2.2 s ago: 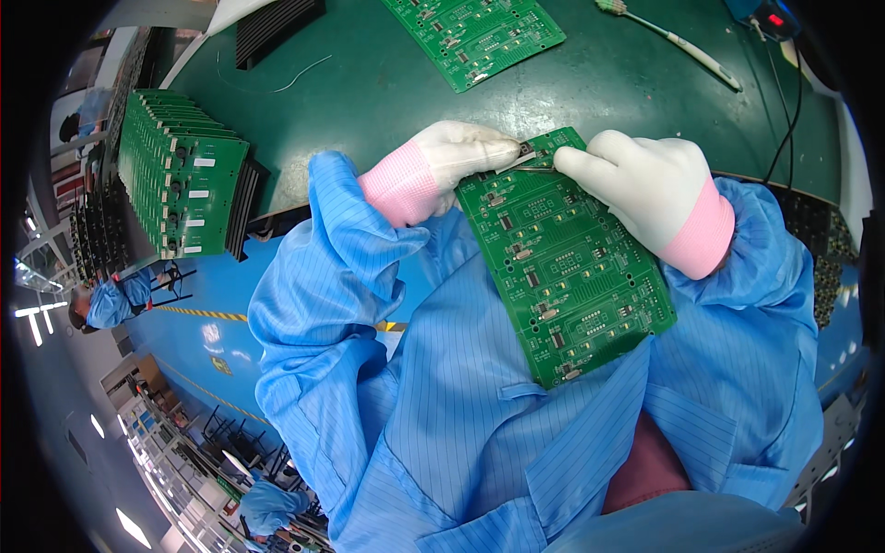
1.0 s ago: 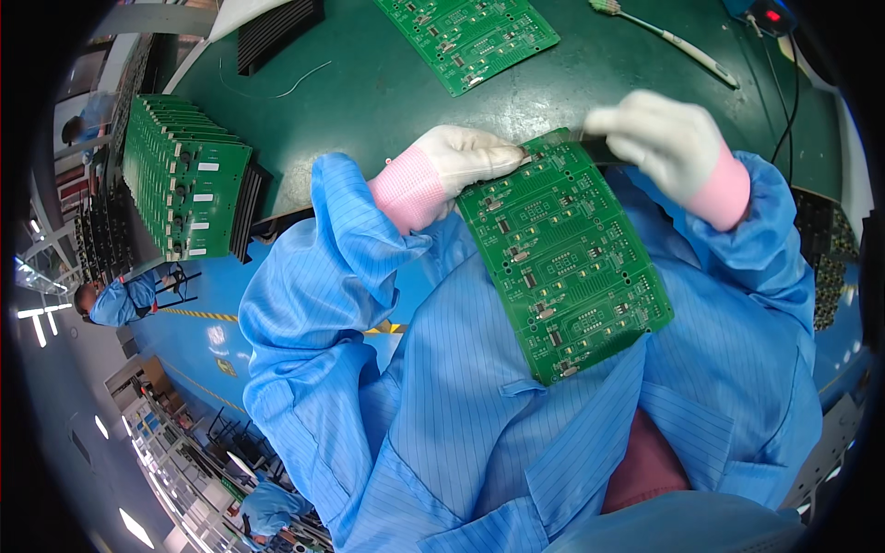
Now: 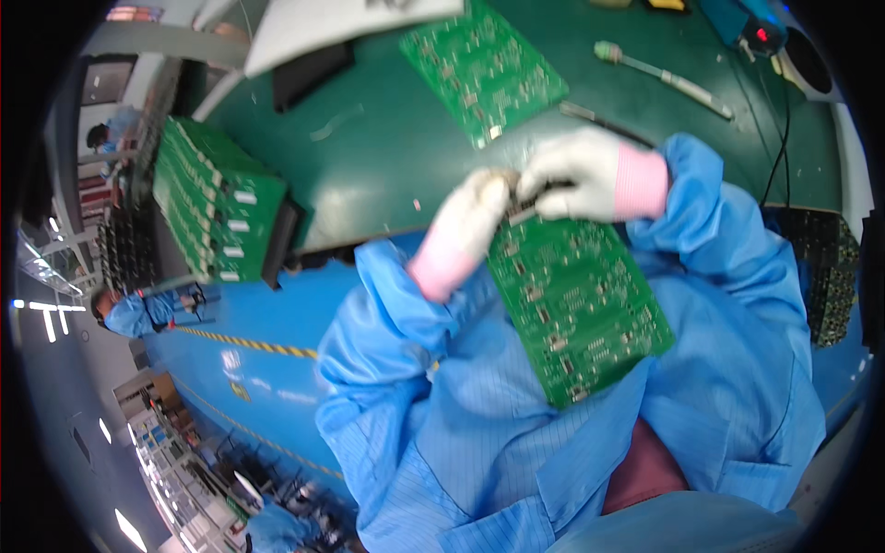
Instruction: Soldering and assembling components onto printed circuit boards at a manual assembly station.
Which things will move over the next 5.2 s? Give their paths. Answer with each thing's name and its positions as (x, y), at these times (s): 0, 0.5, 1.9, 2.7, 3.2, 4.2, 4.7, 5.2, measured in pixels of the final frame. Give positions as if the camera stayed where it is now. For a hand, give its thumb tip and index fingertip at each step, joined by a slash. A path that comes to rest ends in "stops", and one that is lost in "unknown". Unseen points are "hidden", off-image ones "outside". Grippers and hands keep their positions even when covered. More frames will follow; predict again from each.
green circuit board panel: (578, 297) (569, 256) (584, 204) stops
seven-segment display module: (521, 210) (514, 167) (523, 83) (518, 106) (517, 109) stops
left hand: (504, 187)/(514, 187) (508, 142)/(516, 141) (501, 120)/(479, 86) (511, 124)/(495, 97) stops
right hand: (551, 207)/(536, 195) (533, 175)/(525, 163) (541, 81)/(518, 86) (538, 99)/(521, 101) (537, 103)/(520, 99) stops

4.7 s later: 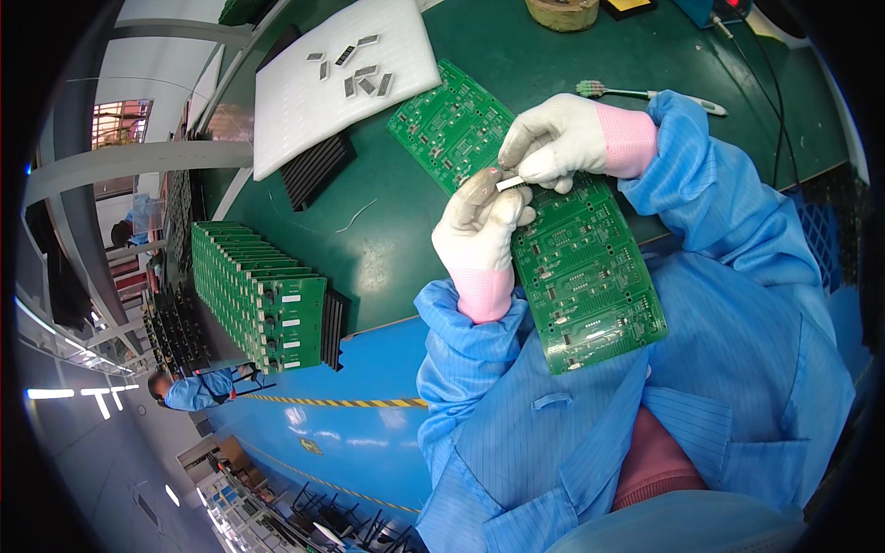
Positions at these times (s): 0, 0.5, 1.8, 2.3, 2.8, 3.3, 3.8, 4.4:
seven-segment display module: (512, 182) (513, 183) (510, 191) (512, 195) (511, 201) (534, 193) stops
left hand: (511, 201)/(488, 170) (513, 199)/(488, 170) (511, 214)/(510, 200) (513, 217)/(514, 204) (511, 218)/(514, 209) (543, 288)/(562, 292) (547, 285)/(567, 293) (547, 283)/(569, 289)

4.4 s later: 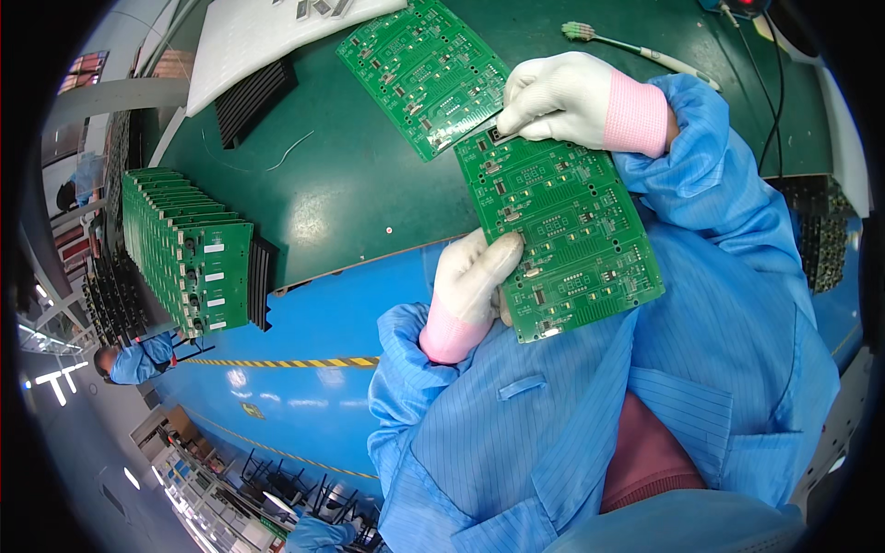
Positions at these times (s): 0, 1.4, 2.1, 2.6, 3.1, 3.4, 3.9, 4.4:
green circuit board panel: (559, 227) (562, 238) (564, 240) (568, 241) stops
left hand: (506, 234)/(530, 243) (511, 237)/(535, 210) stops
right hand: (531, 132)/(510, 130) (520, 124)/(497, 120) stops

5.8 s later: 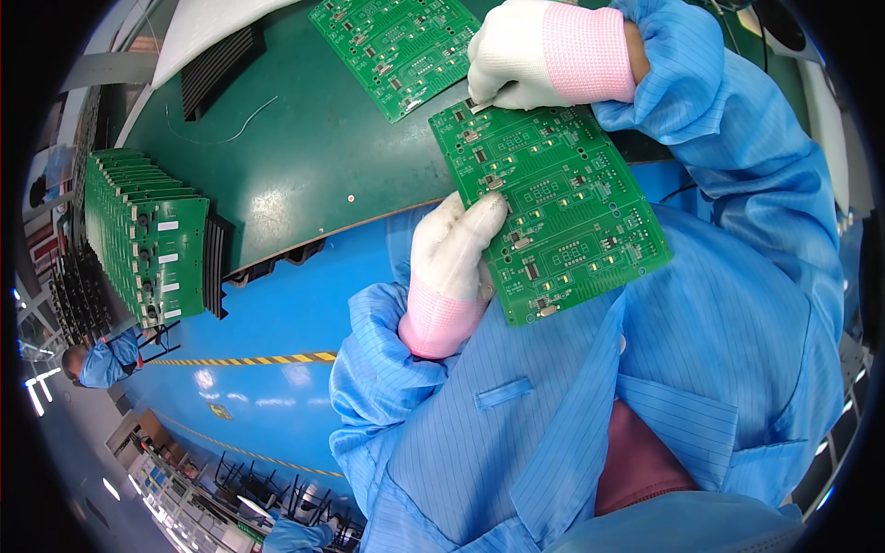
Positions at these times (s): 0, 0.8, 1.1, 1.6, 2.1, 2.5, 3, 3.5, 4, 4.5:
green circuit board panel: (549, 206) (544, 189) (486, 193) (373, 172) (376, 174) (373, 161) stops
seven-segment display module: (483, 105) (289, 122) stops
white and green toothbrush: (626, 25) (626, 25) (626, 25) (626, 25) (626, 25) (626, 25) (626, 25) (626, 25) (626, 25) outside
left hand: (491, 204)/(515, 184) (493, 211)/(513, 186) (449, 237)/(459, 205) (346, 221)/(350, 187) (345, 215)/(353, 179) (343, 208)/(352, 172) stops
right hand: (502, 100)/(492, 95) (522, 70)/(499, 60) (536, 8)/outside outside outside outside outside outside (640, 3)/outside outside

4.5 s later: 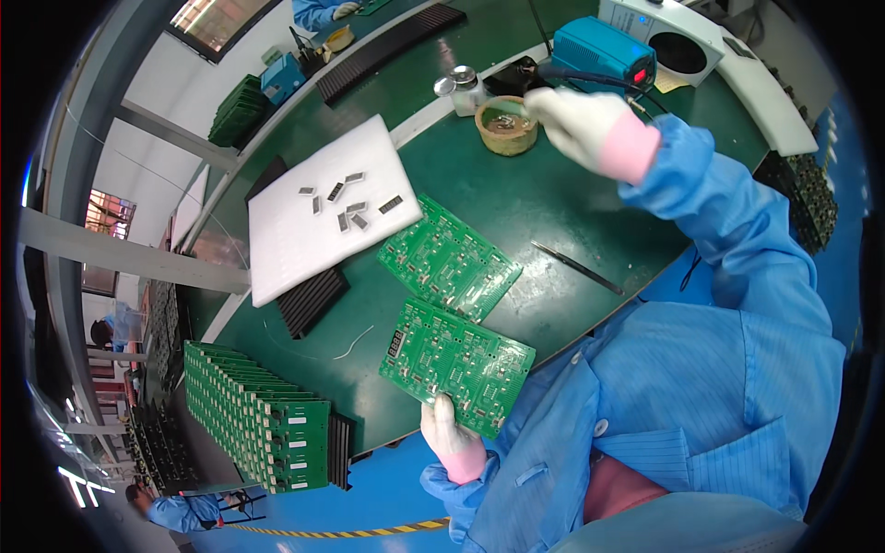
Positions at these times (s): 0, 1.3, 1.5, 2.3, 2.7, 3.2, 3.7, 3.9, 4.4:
green circuit board panel: (456, 366) (455, 366) (458, 365) (450, 366) (446, 372) (446, 383) (452, 354) (470, 363) (508, 363)
white and green toothbrush: (553, 113) (501, 79) (500, 72) (428, 11) (434, 21) hidden hidden hidden hidden
left hand: (441, 401)/(441, 378) (440, 402)/(438, 376) (441, 401)/(440, 376) (439, 403)/(438, 381) (437, 408)/(435, 387) (454, 418)/(442, 398) (448, 392)/(449, 377) (467, 399)/(466, 379) (500, 398)/(498, 376)
right hand: (548, 131)/(540, 118) (519, 91)/(502, 76) (512, 86)/(500, 72) (423, 9)/(433, 31) (437, 43)/(435, 36) (414, 9)/(410, 17) (378, 89)/(370, 96) (465, 227)/(435, 229) (418, 188)/(404, 186)

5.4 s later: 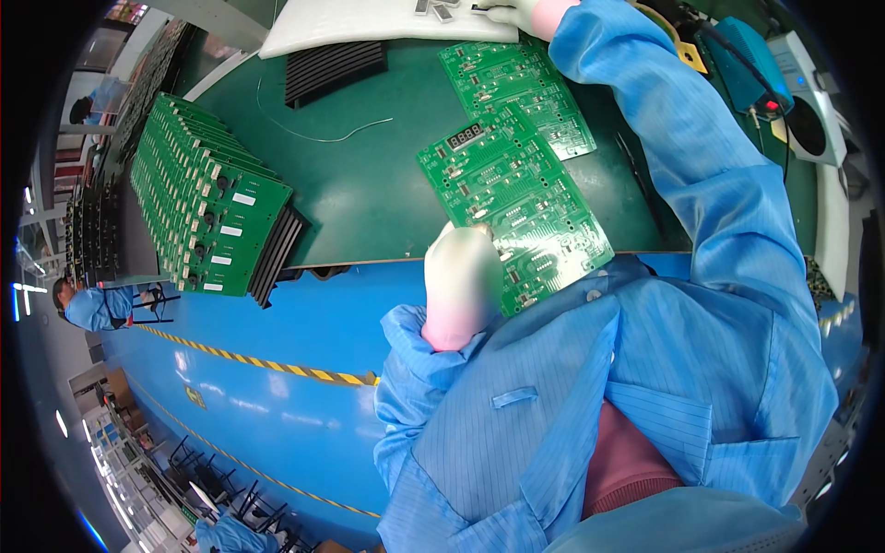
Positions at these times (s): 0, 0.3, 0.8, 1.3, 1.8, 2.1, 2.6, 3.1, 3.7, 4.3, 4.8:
green circuit board panel: (516, 207) (516, 204) (505, 214) (502, 217) (501, 217) (501, 218) (503, 216) (503, 218) (501, 219) (503, 222) (498, 232)
seven-segment display module: (483, 7) (481, 50) (474, 172) (464, 177) (463, 177) (459, 180) (459, 180) (461, 180) (462, 179) (463, 181) (460, 190)
left hand: (482, 233)/(492, 212) (483, 224)/(494, 203) (469, 229)/(482, 207) (458, 229)/(476, 208) (454, 225)/(474, 207) (452, 224)/(473, 206) (452, 225)/(472, 207) (456, 228)/(474, 210) (460, 231)/(473, 211) (460, 235)/(472, 215) (456, 246)/(469, 222)
right hand: (494, 14)/(482, 7) (495, 28)/(483, 16) (500, 160)/(481, 156) (493, 161)/(473, 164) (491, 161)/(472, 164) (485, 165)/(464, 169) (486, 168)/(467, 173) (484, 164)/(466, 171) (485, 168)/(472, 168) (487, 170)/(476, 168) (487, 176)/(471, 176)

